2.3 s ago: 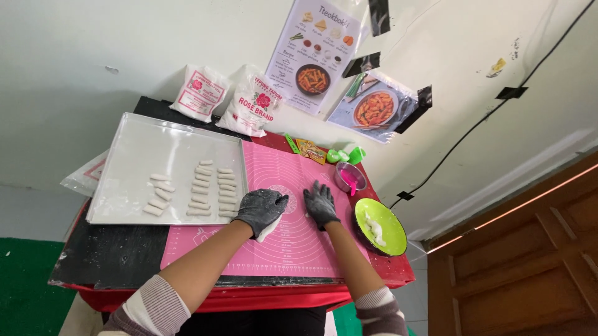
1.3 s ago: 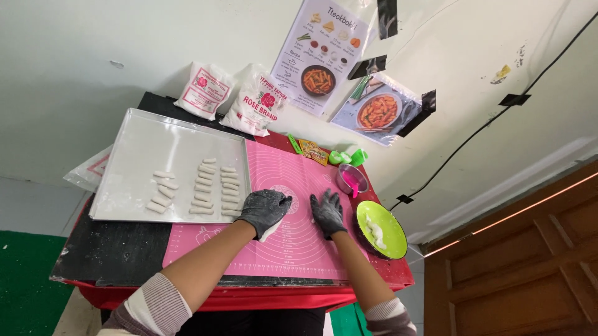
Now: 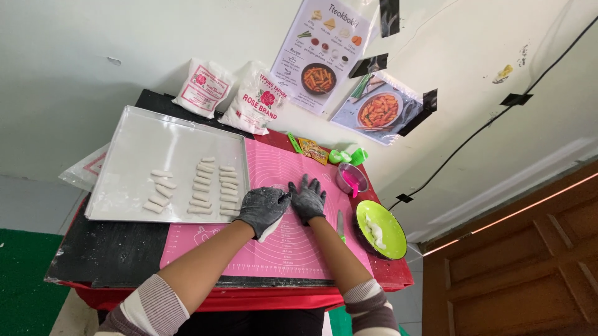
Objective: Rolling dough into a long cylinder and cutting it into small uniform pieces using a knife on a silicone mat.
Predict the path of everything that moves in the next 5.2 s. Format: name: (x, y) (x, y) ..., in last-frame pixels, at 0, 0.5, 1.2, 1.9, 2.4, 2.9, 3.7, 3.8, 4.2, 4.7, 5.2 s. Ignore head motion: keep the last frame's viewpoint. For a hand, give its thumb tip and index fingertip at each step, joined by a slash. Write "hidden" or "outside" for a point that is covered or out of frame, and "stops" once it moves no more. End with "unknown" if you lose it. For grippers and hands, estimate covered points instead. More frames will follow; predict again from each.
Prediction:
thin white dough cylinder: hidden (323, 222) (305, 198) (318, 220) hidden hidden hidden hidden (298, 198) hidden hidden
left hand: (288, 199)/(283, 202) (291, 199)/(284, 204) (288, 180)/(282, 183) (292, 183)/(282, 194) (292, 186)/(284, 194) (295, 177)/(290, 179) (298, 190)/(285, 199) (296, 191)/(285, 200) (289, 183)/(282, 174) (298, 192)/(287, 199) (295, 194)/(287, 195)
right hand: (289, 181)/(305, 174) (328, 198)/(343, 193) (271, 181)/(283, 165) (319, 201)/(332, 195) (287, 189)/(300, 179) (271, 188)/(276, 168) (313, 189)/(325, 186) (301, 189)/(314, 182) (273, 195)/(276, 176) (310, 186)/(320, 180) (284, 189)/(286, 177)

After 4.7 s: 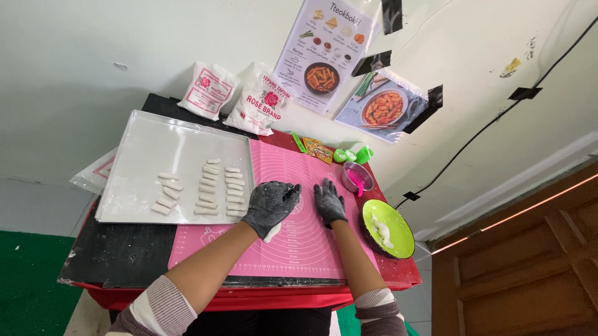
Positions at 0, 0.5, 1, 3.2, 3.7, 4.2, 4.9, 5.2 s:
left hand: (301, 191)/(291, 199) (298, 193)/(291, 194) (296, 182)/(285, 178) (288, 170)/(278, 164) (300, 194)/(289, 200) (295, 192)/(286, 196) (297, 191)/(287, 198) (293, 187)/(287, 196)
right hand: (314, 185)/(324, 178) (288, 189)/(290, 177) (281, 192)/(281, 176) (258, 181)/(264, 161) (332, 176)/(322, 171) (288, 180)/(291, 166) (320, 170)/(319, 166) (319, 201)/(319, 184)

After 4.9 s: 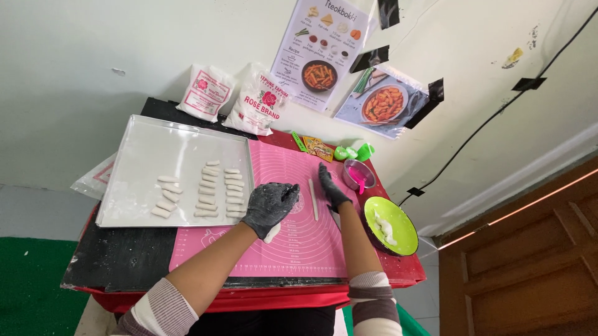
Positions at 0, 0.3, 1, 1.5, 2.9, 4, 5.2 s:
knife with green handle: (335, 218) (335, 218) (357, 227) (358, 198) (337, 207) (337, 210) (344, 203)
left hand: (300, 191)/(291, 198) (296, 187)/(290, 195) (293, 184)/(286, 195) (294, 191)/(284, 195) (291, 197)/(281, 199) stops
right hand: (323, 169)/(322, 164) (323, 200)/(322, 183) (343, 233)/(345, 220) (333, 203)/(330, 198) (323, 209)/(321, 203) (322, 210)/(319, 206) (328, 205)/(325, 200)

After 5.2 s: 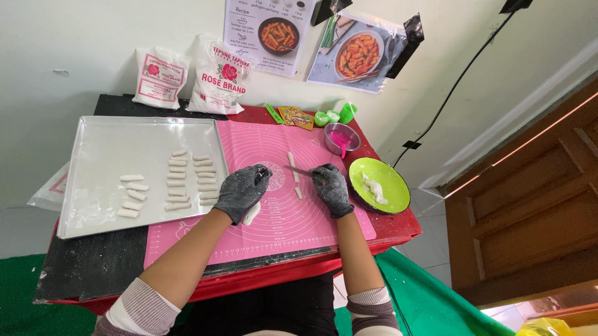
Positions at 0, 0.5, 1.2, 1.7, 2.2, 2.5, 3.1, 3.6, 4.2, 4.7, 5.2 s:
knife with green handle: (306, 173) (307, 170) (306, 171) (306, 171) (305, 170) (304, 171) (307, 174) (307, 172) (309, 169) (301, 147) (301, 156)
right hand: (313, 175)/(309, 170) (312, 170)/(310, 167) (312, 170)/(308, 168) (312, 170)/(309, 168) (312, 172)/(306, 169) (314, 172)/(305, 169) (315, 173)/(306, 172) (315, 172)/(308, 170) (317, 169)/(311, 168) (308, 147)/(303, 146) (310, 157)/(302, 155)

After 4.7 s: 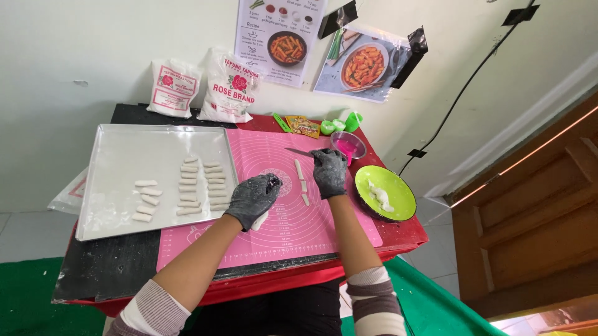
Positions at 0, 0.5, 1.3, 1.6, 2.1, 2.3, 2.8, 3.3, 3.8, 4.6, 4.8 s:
knife with green handle: (308, 155) (308, 164) (307, 167) (307, 167) stops
right hand: (316, 155)/(310, 154) (316, 164)/(309, 163) (313, 167)/(308, 165) (313, 168)/(307, 166) (315, 173)/(305, 170) (316, 174)/(305, 169) (314, 174)/(303, 167) (309, 168)/(305, 167) stops

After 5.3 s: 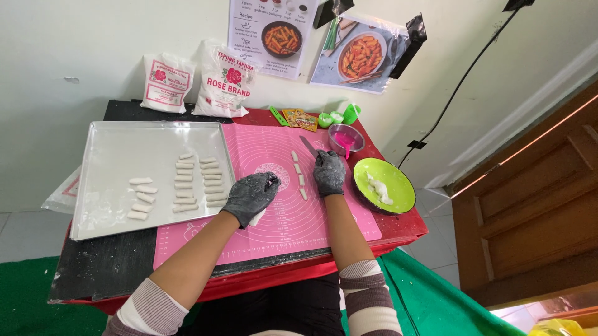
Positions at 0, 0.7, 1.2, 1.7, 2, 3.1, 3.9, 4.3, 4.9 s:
thin white dough cylinder: (300, 175) (300, 175) (300, 175) (296, 174) (296, 174) (297, 174) (297, 174) (295, 169) (296, 160)
knife with green handle: (313, 151) (316, 157) (324, 169) stops
right hand: (319, 156)/(317, 151) (322, 159)/(320, 155) (310, 167)/(301, 168) (303, 171)/(289, 165) (299, 174)/(285, 167) (309, 165)/(301, 161) (305, 163)/(301, 156) (288, 170)/(297, 167) (289, 168)/(295, 168)

